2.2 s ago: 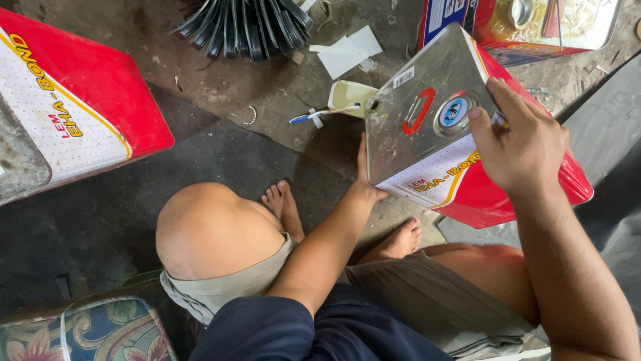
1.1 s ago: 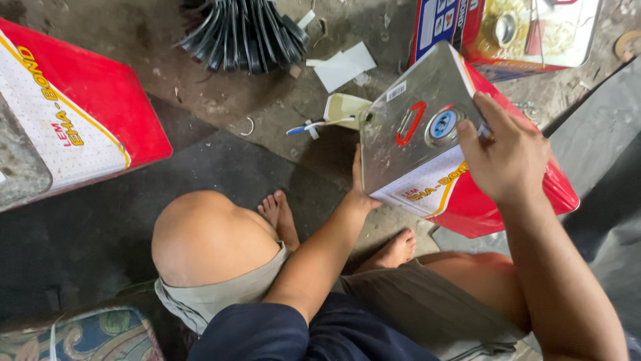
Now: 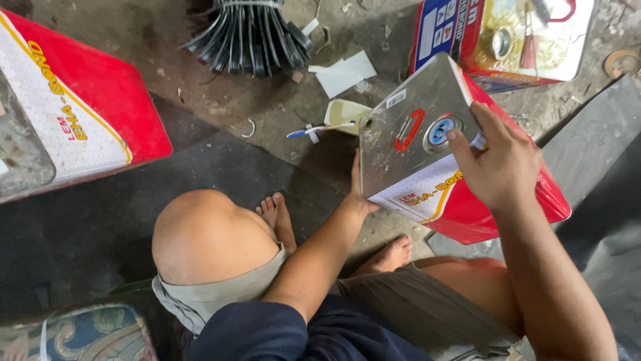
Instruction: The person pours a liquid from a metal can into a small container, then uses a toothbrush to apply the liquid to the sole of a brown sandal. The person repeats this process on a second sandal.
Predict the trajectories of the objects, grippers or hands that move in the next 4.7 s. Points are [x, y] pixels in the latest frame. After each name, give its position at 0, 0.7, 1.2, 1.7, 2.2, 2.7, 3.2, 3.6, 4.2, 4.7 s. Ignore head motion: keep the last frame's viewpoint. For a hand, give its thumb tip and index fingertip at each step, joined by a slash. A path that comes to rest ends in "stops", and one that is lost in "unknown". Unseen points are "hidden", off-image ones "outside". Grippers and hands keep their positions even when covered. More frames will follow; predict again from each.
red and white EHA-BOND glue can with shiny top: [453, 153] [450, 152] [453, 147] [448, 148] [446, 147] [466, 147] [505, 159] [517, 161] [513, 175] [510, 173]
left hand: [358, 147]/[399, 147] [358, 147]/[397, 146] [367, 151]/[408, 151] [361, 150]/[400, 151] [360, 151]/[400, 152] [378, 158]/[418, 152] [405, 169]/[430, 153] [404, 178]/[404, 172] [379, 196]/[383, 185] [396, 195]/[391, 196]
right hand: [452, 135]/[478, 107] [451, 136]/[476, 111] [496, 140]/[508, 114] [473, 136]/[489, 110] [470, 136]/[485, 112] [561, 160]/[554, 132] [625, 203]/[607, 176] [638, 203]/[599, 195] [635, 211]/[590, 193] [629, 208]/[587, 187]

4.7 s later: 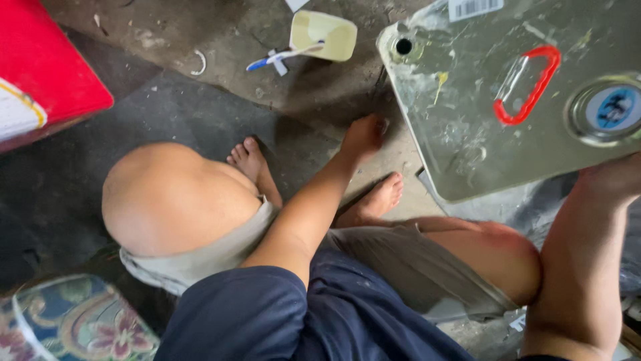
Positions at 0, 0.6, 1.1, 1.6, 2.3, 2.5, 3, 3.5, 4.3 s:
red and white EHA-BOND glue can with shiny top: [516, 90] [523, 88] [530, 91] [528, 90] [475, 110] [448, 110] stops
small round metal cap: [383, 125] [424, 11] [429, 43] [408, 55] [427, 86] [419, 90] stops
left hand: [383, 127]/[379, 129] [376, 39]/[383, 33] [390, 78]/[409, 61] [486, 172]/[460, 135] [453, 243]/[423, 175] [379, 221]/[374, 200] [306, 275]/[296, 248] outside unknown
right hand: outside/[611, 100] outside outside outside [577, 137]/[573, 120] [623, 118]/[602, 119] [559, 359]/[557, 319] unknown

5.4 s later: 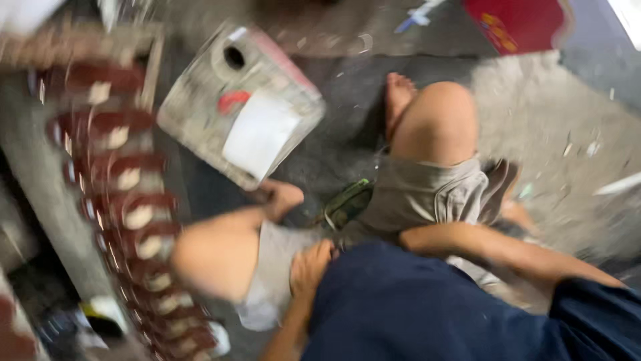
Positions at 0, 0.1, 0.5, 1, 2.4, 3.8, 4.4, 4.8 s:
small pale plastic container: outside outside outside outside outside outside [443, 38] [394, 100]
blue and white toothbrush: [419, 14] [419, 14] [419, 14] [418, 20] [456, 2] outside [513, 15] [479, 68]
left hand: [332, 245]/[327, 245] [336, 263]/[331, 253] [367, 145]/[360, 127] [414, 4]/outside [423, 15]/outside [441, 16]/outside [422, 76]/[418, 29] [378, 138]/[361, 98]
right hand: [407, 255]/[412, 251] [418, 264]/[418, 259] [448, 70]/[439, 74] [418, 15]/[415, 21] [452, 14]/outside [489, 14]/outside [497, 67]/[492, 26] [462, 116]/[445, 78]

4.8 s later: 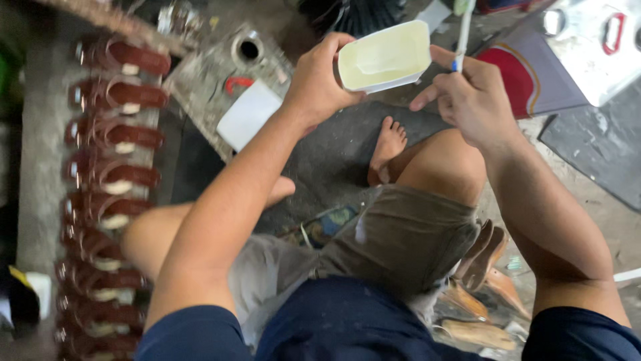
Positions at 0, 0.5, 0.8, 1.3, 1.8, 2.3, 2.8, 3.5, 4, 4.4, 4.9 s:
small pale plastic container: [385, 56] [286, 85] [249, 96] [243, 113] stops
blue and white toothbrush: [463, 38] [348, 62] [300, 67] [277, 77] [278, 78] [278, 74] [287, 65] [295, 63] [333, 47] outside [311, 54]
left hand: [366, 94]/[354, 45] [280, 123]/[252, 84] [248, 131]/[217, 97] [243, 142]/[214, 113] [245, 148]/[217, 118] [203, 143]/[196, 114] [216, 123]/[213, 119] [219, 71]/[222, 69] unknown
right hand: [445, 74]/[432, 46] [341, 94]/[325, 70] [297, 97]/[281, 78] [281, 107]/[270, 93] [286, 113]/[275, 99] [282, 102]/[284, 97] [283, 98]/[296, 94] [291, 90]/[310, 89] [322, 72]/[344, 75] [360, 31]/[378, 44] [307, 84]/[326, 81]

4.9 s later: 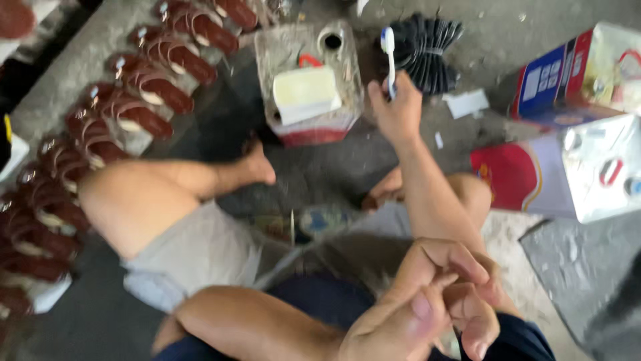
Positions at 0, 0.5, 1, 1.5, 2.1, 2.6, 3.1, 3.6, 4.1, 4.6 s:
blue and white toothbrush: [390, 62] [368, 90] [358, 85] [349, 58] [338, 98] [297, 185] [318, 107] [322, 109] [281, 192] [279, 192]
brown strappy sandal: [234, 10] [234, 10] outside outside [298, 150] [247, 197] [256, 220] [230, 188] [228, 165] [230, 159]
left hand: [436, 312]/[472, 277] [183, 194]/[194, 167] [233, 20]/outside [190, 29]/outside [270, 222]/[268, 208] [239, 233]/[233, 157] [245, 230]/[246, 187] [252, 215]/[213, 164] [261, 211]/[213, 183] [263, 212]/[231, 199]
right hand: [374, 83]/[390, 89] [379, 111]/[384, 104] [356, 96]/[359, 89] [337, 86]/[338, 84] [308, 187]/[298, 137] [262, 241]/[288, 210] [329, 117]/[328, 107] [334, 112]/[332, 106] [297, 202]/[293, 192] [296, 198]/[292, 188]

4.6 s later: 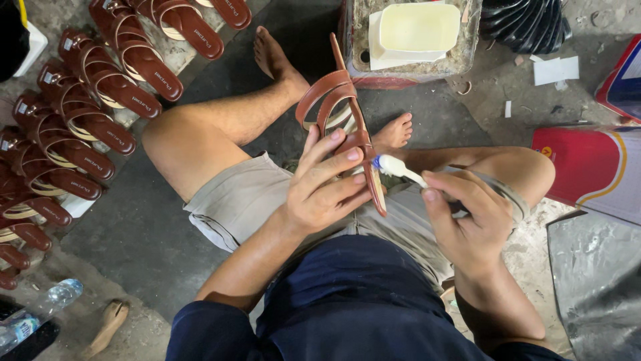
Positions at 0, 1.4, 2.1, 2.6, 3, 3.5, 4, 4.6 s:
blue and white toothbrush: [409, 174] [417, 186] [437, 170] [425, 163] [416, 186] [415, 195] [419, 187] [420, 189]
brown strappy sandal: [354, 122] [392, 196] [370, 201] [389, 206] [387, 207] [389, 209] [385, 197] [387, 205]
left hand: [377, 191]/[359, 178] [394, 246]/[386, 175] [362, 200]/[370, 123] [377, 237]/[396, 151] [377, 223]/[394, 136] [377, 201]/[381, 119] [375, 190]/[373, 118] [378, 193]/[381, 119]
right hand: [428, 186]/[432, 176] [428, 192]/[433, 184] [445, 181]/[453, 173] [435, 170]/[445, 166] [426, 186]/[436, 179] [428, 188]/[437, 181] [439, 193]/[446, 183] [435, 189]/[447, 181]

